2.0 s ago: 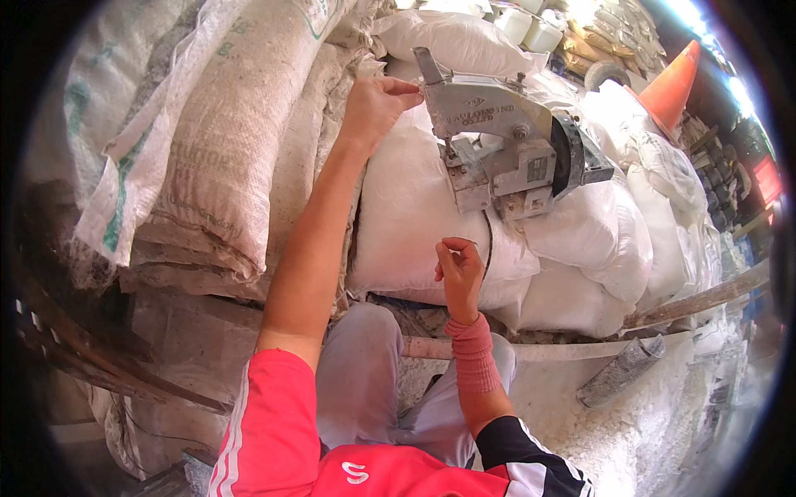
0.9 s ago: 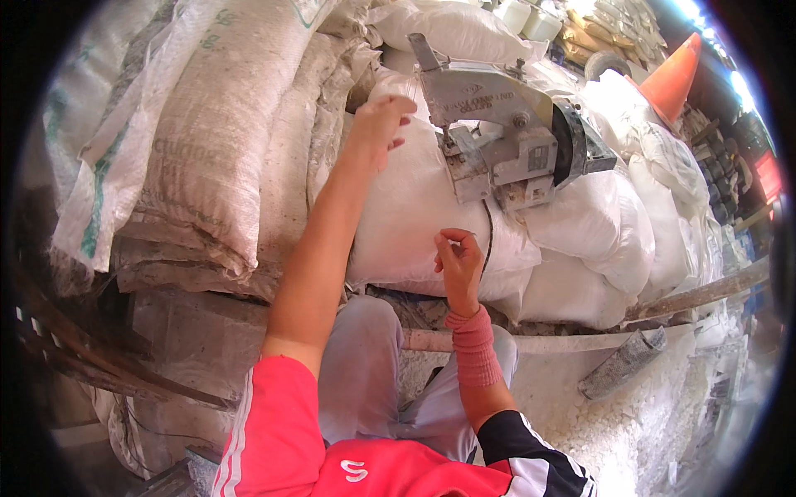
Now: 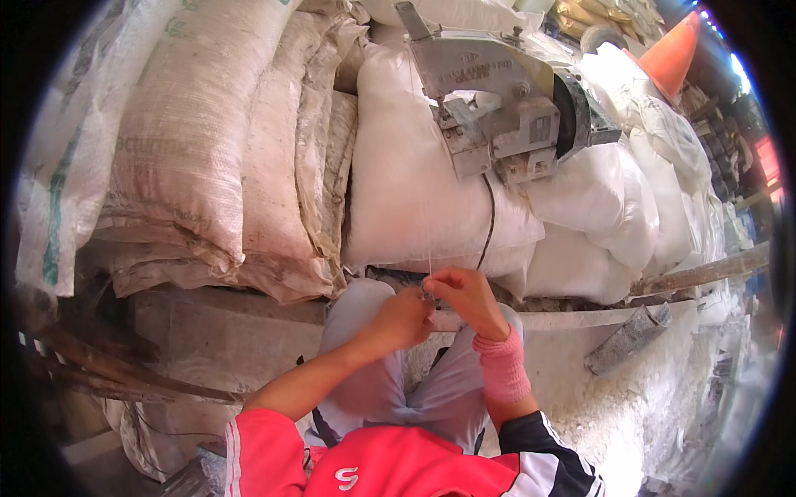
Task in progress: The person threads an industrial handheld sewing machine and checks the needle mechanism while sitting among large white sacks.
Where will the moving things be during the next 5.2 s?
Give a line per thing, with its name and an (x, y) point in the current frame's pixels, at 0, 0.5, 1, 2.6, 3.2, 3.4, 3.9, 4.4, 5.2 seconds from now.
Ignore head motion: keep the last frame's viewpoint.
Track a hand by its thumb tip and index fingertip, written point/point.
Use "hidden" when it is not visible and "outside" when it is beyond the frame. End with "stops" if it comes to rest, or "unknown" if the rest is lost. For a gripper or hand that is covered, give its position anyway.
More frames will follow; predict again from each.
thin white sewing thread: (429, 248) (442, 283) (442, 282) (393, 188) (387, 159) (388, 154) (397, 137) (404, 112) (416, 77)
left hand: (425, 322)/(425, 316) (439, 325)/(428, 315) (474, 359)/(498, 337) (396, 198)/(401, 194) (371, 155)/(374, 153) (373, 163)/(380, 157) (386, 161)/(393, 153) (403, 82)/(401, 82) (412, 70)/(416, 71)
right hand: (430, 284)/(428, 280) (452, 350)/(450, 347) (465, 356)/(460, 351) (394, 171)/(399, 173) (392, 174)/(395, 168) (395, 167)/(397, 162) (404, 167)/(406, 162) (437, 214)/(438, 207) (433, 222)/(434, 215)

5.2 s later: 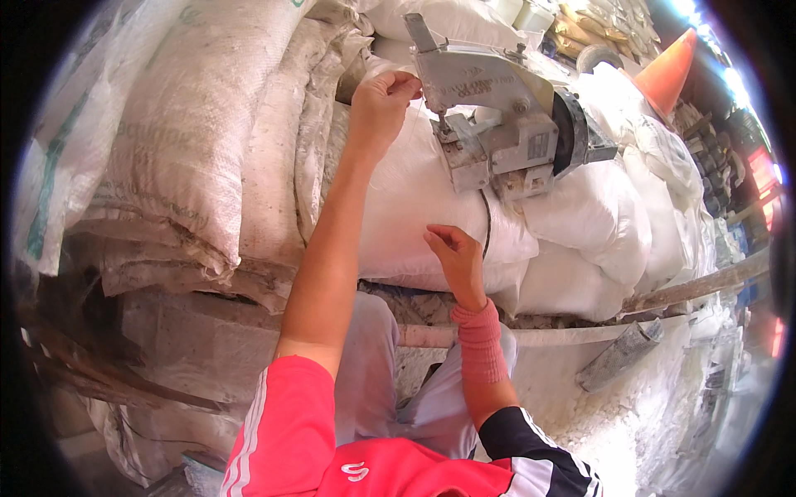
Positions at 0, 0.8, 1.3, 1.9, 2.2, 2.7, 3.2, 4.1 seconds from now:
thin white sewing thread: (419, 89) (423, 94) (428, 106) (429, 112) (432, 191) (433, 300) (438, 308) (418, 295)
left hand: (415, 83)/(419, 84) (418, 90)/(422, 88) (427, 106)/(424, 103) (430, 112)/(424, 112) (426, 218)/(420, 211) (422, 342)/(423, 339) (412, 423)/(414, 419) (431, 366)/(440, 359)
right hand: (429, 236)/(430, 230) (431, 237)/(432, 231) (430, 239)/(430, 232) (427, 239)/(427, 232) (441, 237)/(441, 229) (443, 270)/(435, 255) (432, 403)/(424, 397) (573, 159)/(601, 151)

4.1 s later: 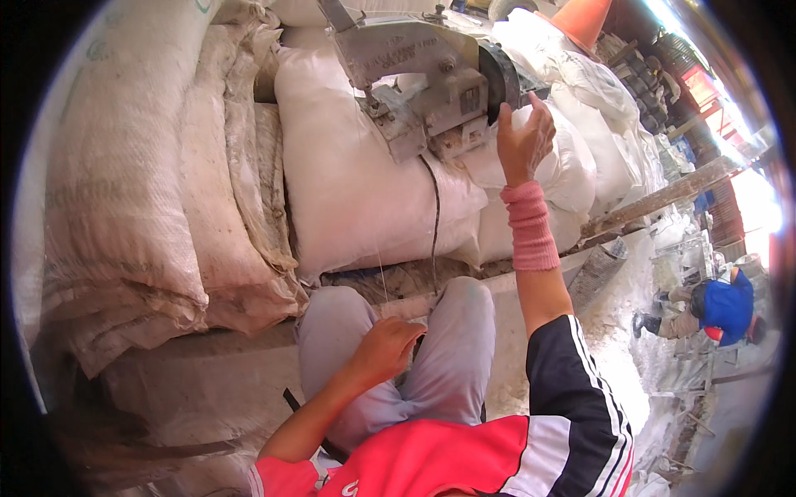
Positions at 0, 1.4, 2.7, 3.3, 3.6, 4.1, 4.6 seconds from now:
thin white sewing thread: (382, 273) (385, 257) (376, 271) (374, 273) (370, 269) (366, 182) (361, 108)
left hand: (416, 339)/(422, 330) (411, 329)/(418, 318) (411, 322)/(416, 313) (408, 319)/(414, 314) (407, 317)/(410, 310) (363, 190)/(371, 186) (350, 113)/(361, 108)
right hand: (505, 106)/(532, 93) (511, 117)/(501, 103) (492, 95)/(503, 52) (494, 93)/(497, 60) (505, 99)/(498, 67) (462, 95)/(466, 78) (457, 102)/(454, 91)

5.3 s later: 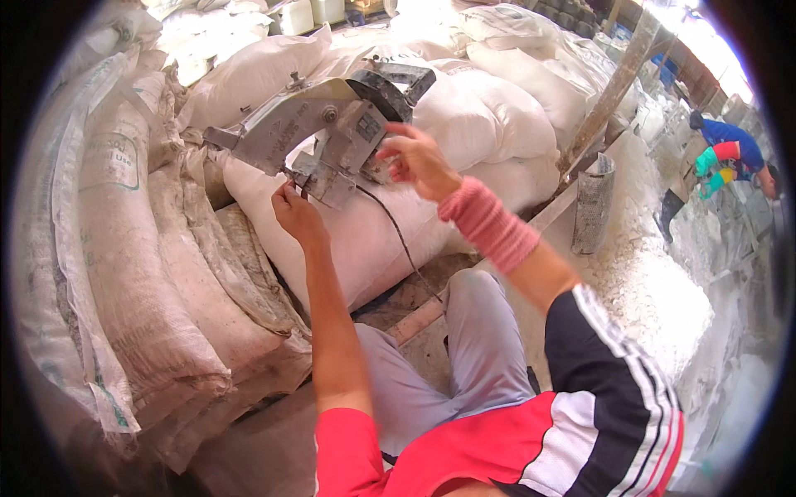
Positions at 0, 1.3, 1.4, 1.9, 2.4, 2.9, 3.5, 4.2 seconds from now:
left hand: (283, 187)/(288, 180) (278, 189)/(285, 183) (280, 187)/(286, 181) (305, 231)/(278, 230) (328, 230)/(297, 231) (348, 178)/(288, 187) (370, 175)/(322, 176) (433, 108)/(413, 103)
right hand: (390, 143)/(381, 127) (402, 78)/(379, 80) (400, 82)/(374, 86) (423, 117)/(418, 120) (410, 131)/(410, 133) (415, 120)/(408, 115) (424, 121)/(416, 114) (396, 101)/(405, 83)

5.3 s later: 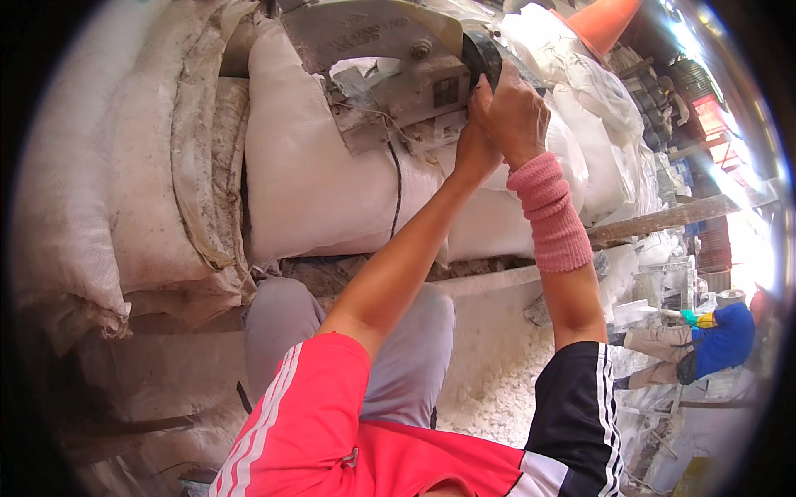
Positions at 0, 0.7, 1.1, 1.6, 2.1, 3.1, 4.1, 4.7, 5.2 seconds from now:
left hand: (515, 124)/(484, 84) (513, 113)/(495, 72) (522, 129)/(486, 87) (493, 137)/(474, 96) (494, 127)/(474, 85) (484, 128)/(483, 101) (499, 115)/(493, 98) (499, 115)/(494, 98) (502, 110)/(496, 91)
right hand: (480, 80)/(502, 77) (474, 62)/(496, 69) (486, 79)/(496, 47) (482, 93)/(476, 71) (480, 77)/(494, 43) (478, 94)/(479, 88) (477, 81)/(478, 82) stops

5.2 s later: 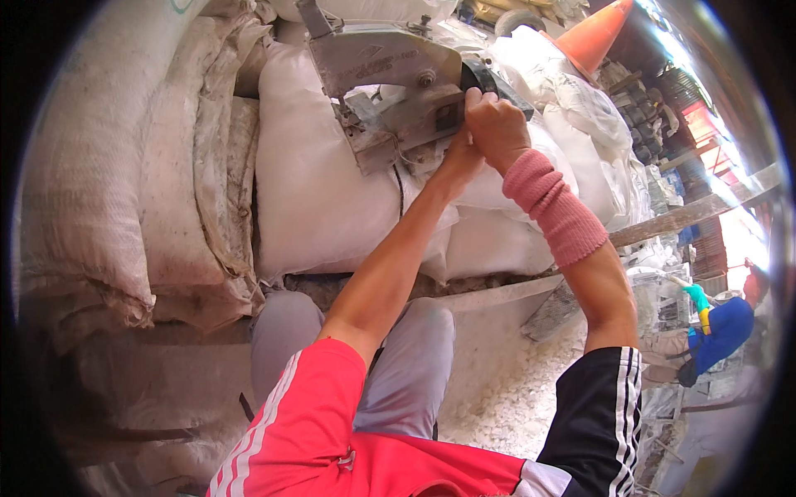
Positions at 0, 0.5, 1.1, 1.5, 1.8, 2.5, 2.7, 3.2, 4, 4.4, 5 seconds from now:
thin white sewing thread: hidden (412, 188) (408, 228) (435, 105) (407, 196) (395, 303) (379, 301) (383, 285) (310, 276) (365, 335) (370, 347)
left hand: (499, 136)/(493, 118) (407, 227)/(408, 212) (416, 257)/(420, 250) (394, 261)/(399, 247) (339, 320)/(348, 299) (324, 276)/(331, 273) (284, 275)/(291, 269) (314, 269)/(332, 256) (285, 300)/(291, 283) (344, 338)/(350, 328) (277, 330)/(288, 316)
right hand: (480, 110)/(481, 108) (412, 172)/(417, 156) (395, 204)/(384, 200) (496, 105)/(468, 99) (443, 245)/(428, 253) (463, 338)/(455, 335) (462, 334)/(455, 332) (447, 296)/(438, 294) (326, 281)/(327, 280) (387, 337)/(381, 338) (467, 353)/(449, 351)

